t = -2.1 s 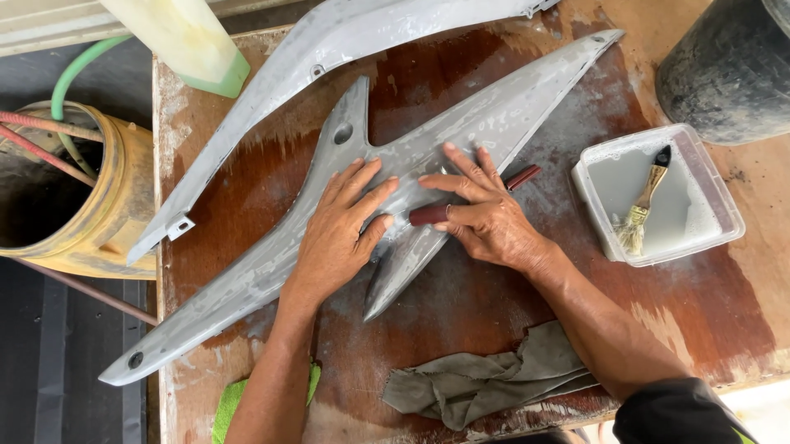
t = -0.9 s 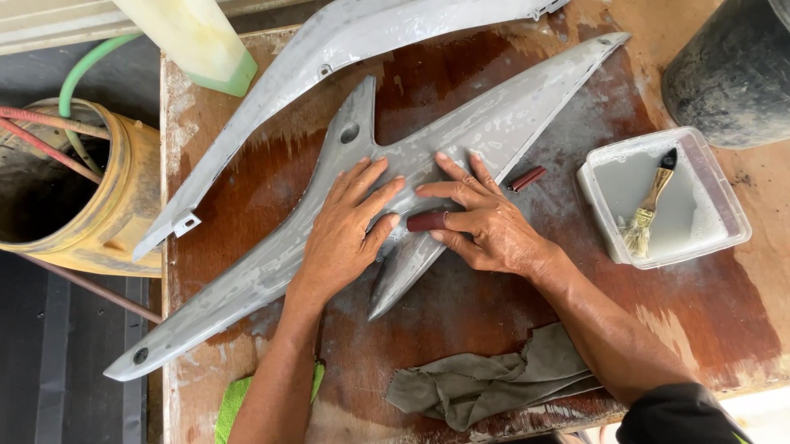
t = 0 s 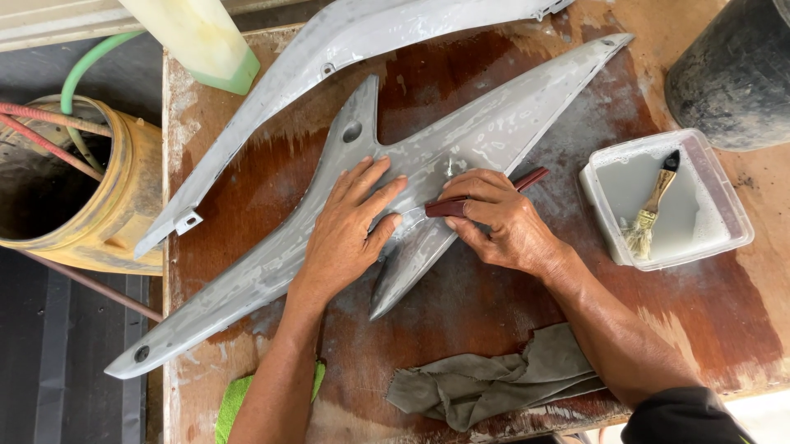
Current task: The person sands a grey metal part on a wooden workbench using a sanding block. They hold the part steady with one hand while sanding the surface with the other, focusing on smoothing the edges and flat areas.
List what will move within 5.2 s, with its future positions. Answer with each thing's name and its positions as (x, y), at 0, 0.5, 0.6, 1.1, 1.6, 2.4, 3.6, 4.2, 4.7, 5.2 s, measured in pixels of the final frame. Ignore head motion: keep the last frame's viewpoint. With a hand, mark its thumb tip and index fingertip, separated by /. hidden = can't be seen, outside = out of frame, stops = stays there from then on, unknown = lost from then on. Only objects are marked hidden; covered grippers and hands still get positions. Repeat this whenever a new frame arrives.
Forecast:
folded dark red sandpaper block: (447, 208) (439, 209) (441, 208) (437, 212) (424, 218) (416, 220) (423, 211) (424, 208) (411, 225) (414, 224)
right hand: (445, 216)/(462, 222) (440, 220)/(448, 217) (442, 216)/(451, 213) (443, 223)/(450, 227) (432, 225)/(432, 223) (428, 230)/(434, 236) (432, 221)/(431, 214) (431, 215)/(434, 208) (417, 234)/(425, 236) (424, 232)/(433, 236)

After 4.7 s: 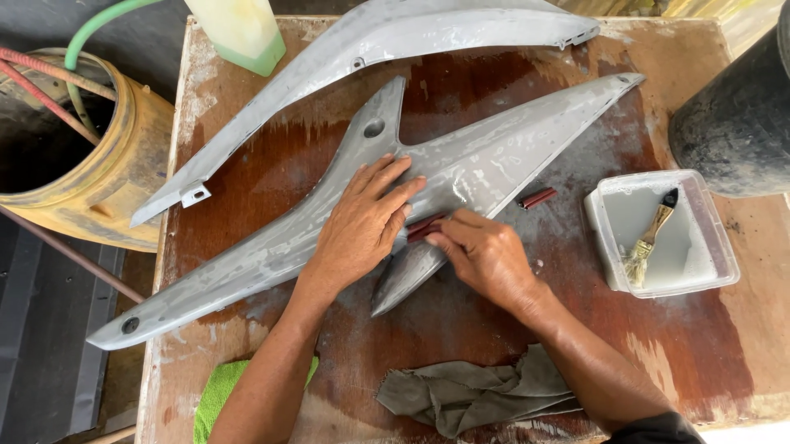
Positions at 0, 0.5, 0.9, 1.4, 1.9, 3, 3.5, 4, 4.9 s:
folded dark red sandpaper block: (426, 228) (428, 228) (441, 220) (428, 233) (448, 217) (435, 227) (421, 245) (434, 229) (423, 245)
right hand: (432, 237)/(437, 240) (437, 236)/(445, 241) (447, 228)/(457, 234) (436, 238)/(443, 247) (455, 218)/(474, 233) (442, 233)/(457, 244) (424, 252)/(439, 258) (439, 236)/(455, 245) (429, 249)/(439, 259)

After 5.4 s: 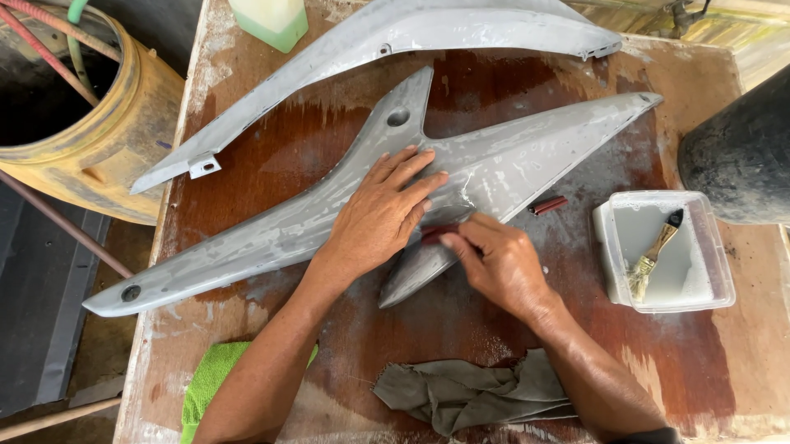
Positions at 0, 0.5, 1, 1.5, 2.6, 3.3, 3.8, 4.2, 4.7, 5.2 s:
folded dark red sandpaper block: (441, 234) (446, 229) (490, 198) (497, 192) (471, 214) (461, 217) (491, 200) (470, 220) (443, 235) (445, 236)
left hand: (426, 203)/(442, 179) (427, 204)/(443, 178) (427, 205)/(444, 179) (430, 211)/(446, 178) (410, 207)/(415, 160) (413, 200)/(412, 157) (412, 199)/(411, 156) stops
right hand: (447, 237)/(454, 247) (451, 235)/(463, 244) (498, 198)/(497, 202) (503, 195)/(505, 204) (477, 219)/(474, 223) (468, 223)/(469, 222) (488, 216)/(493, 206) (462, 233)/(471, 226) (443, 243)/(460, 249) (443, 246)/(454, 254)

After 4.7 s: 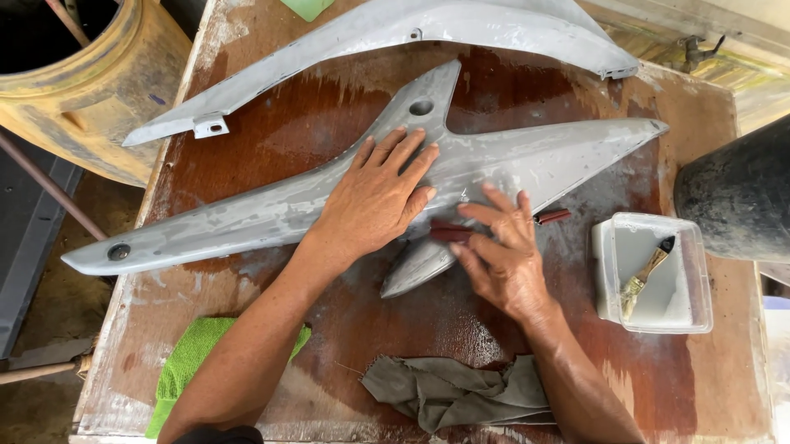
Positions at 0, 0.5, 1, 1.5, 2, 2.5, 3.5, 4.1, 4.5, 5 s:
folded dark red sandpaper block: (452, 233) (456, 234) (433, 253) (439, 249) (444, 246) (448, 247) (448, 247) (433, 267) stops
right hand: (451, 241)/(466, 249) (453, 244)/(461, 253) (427, 266)/(438, 268) (432, 262)/(431, 249) (433, 255)/(434, 247) (441, 252)/(442, 244) (441, 253)/(444, 247) (423, 272)/(425, 264) stops

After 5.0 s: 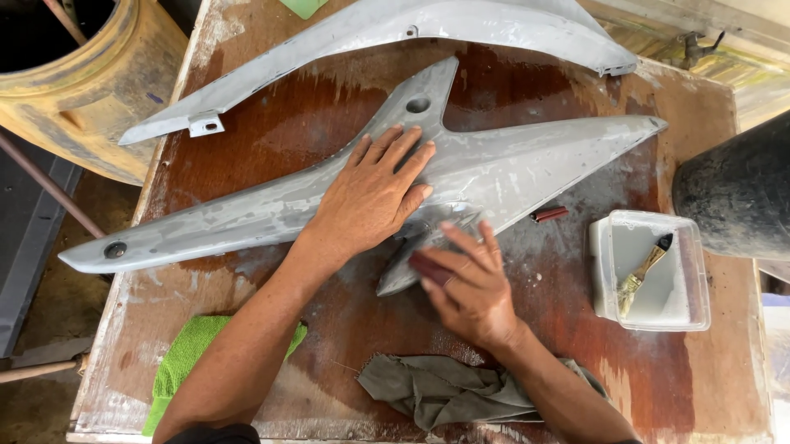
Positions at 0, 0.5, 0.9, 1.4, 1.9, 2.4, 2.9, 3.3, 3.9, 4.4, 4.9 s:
folded dark red sandpaper block: (431, 268) (421, 271) (429, 263) (445, 250) (452, 242) (433, 252) (402, 278) (401, 280) (429, 228) (405, 233) (381, 263)
left hand: (425, 188)/(429, 145) (428, 189)/(435, 147) (429, 188)/(433, 147) (430, 189)/(433, 146) (427, 189)/(431, 145) (425, 188)/(428, 145) (420, 188)/(423, 144) (421, 188)/(424, 144) (422, 185)/(422, 142) (415, 171)/(421, 136) (413, 172)/(422, 137)
right hand: (421, 275)/(422, 266) (413, 276)/(408, 267) (419, 269)/(416, 258) (437, 256)/(438, 245) (444, 251)/(441, 237) (423, 261)/(424, 252) (397, 287)/(390, 273) (395, 289)/(391, 277) (418, 238)/(439, 250) (401, 241)/(426, 244) (378, 272)/(405, 271)

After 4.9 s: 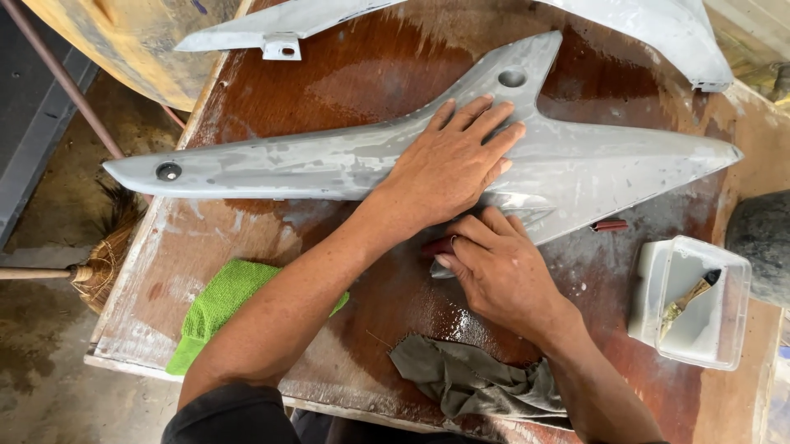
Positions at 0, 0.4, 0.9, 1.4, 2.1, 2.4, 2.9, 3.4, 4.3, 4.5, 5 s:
folded dark red sandpaper block: (439, 247) (444, 254) (465, 257) (510, 243) (500, 255) (507, 253) (499, 259) (545, 243) (549, 231) (547, 233) (536, 228)
left hand: (499, 163)/(517, 128) (499, 164)/(515, 129) (500, 168)/(515, 133) (505, 171)/(518, 136) (513, 180)/(528, 137) stops
right hand: (436, 256)/(460, 261) (439, 262)/(452, 270) (456, 263)/(458, 252) (501, 248)/(502, 238) (496, 263)/(492, 251) (499, 259)/(497, 252) (490, 263)/(488, 254) (537, 245)/(532, 234) (540, 238)/(542, 227) (541, 241)/(540, 230) (533, 237)/(531, 231)

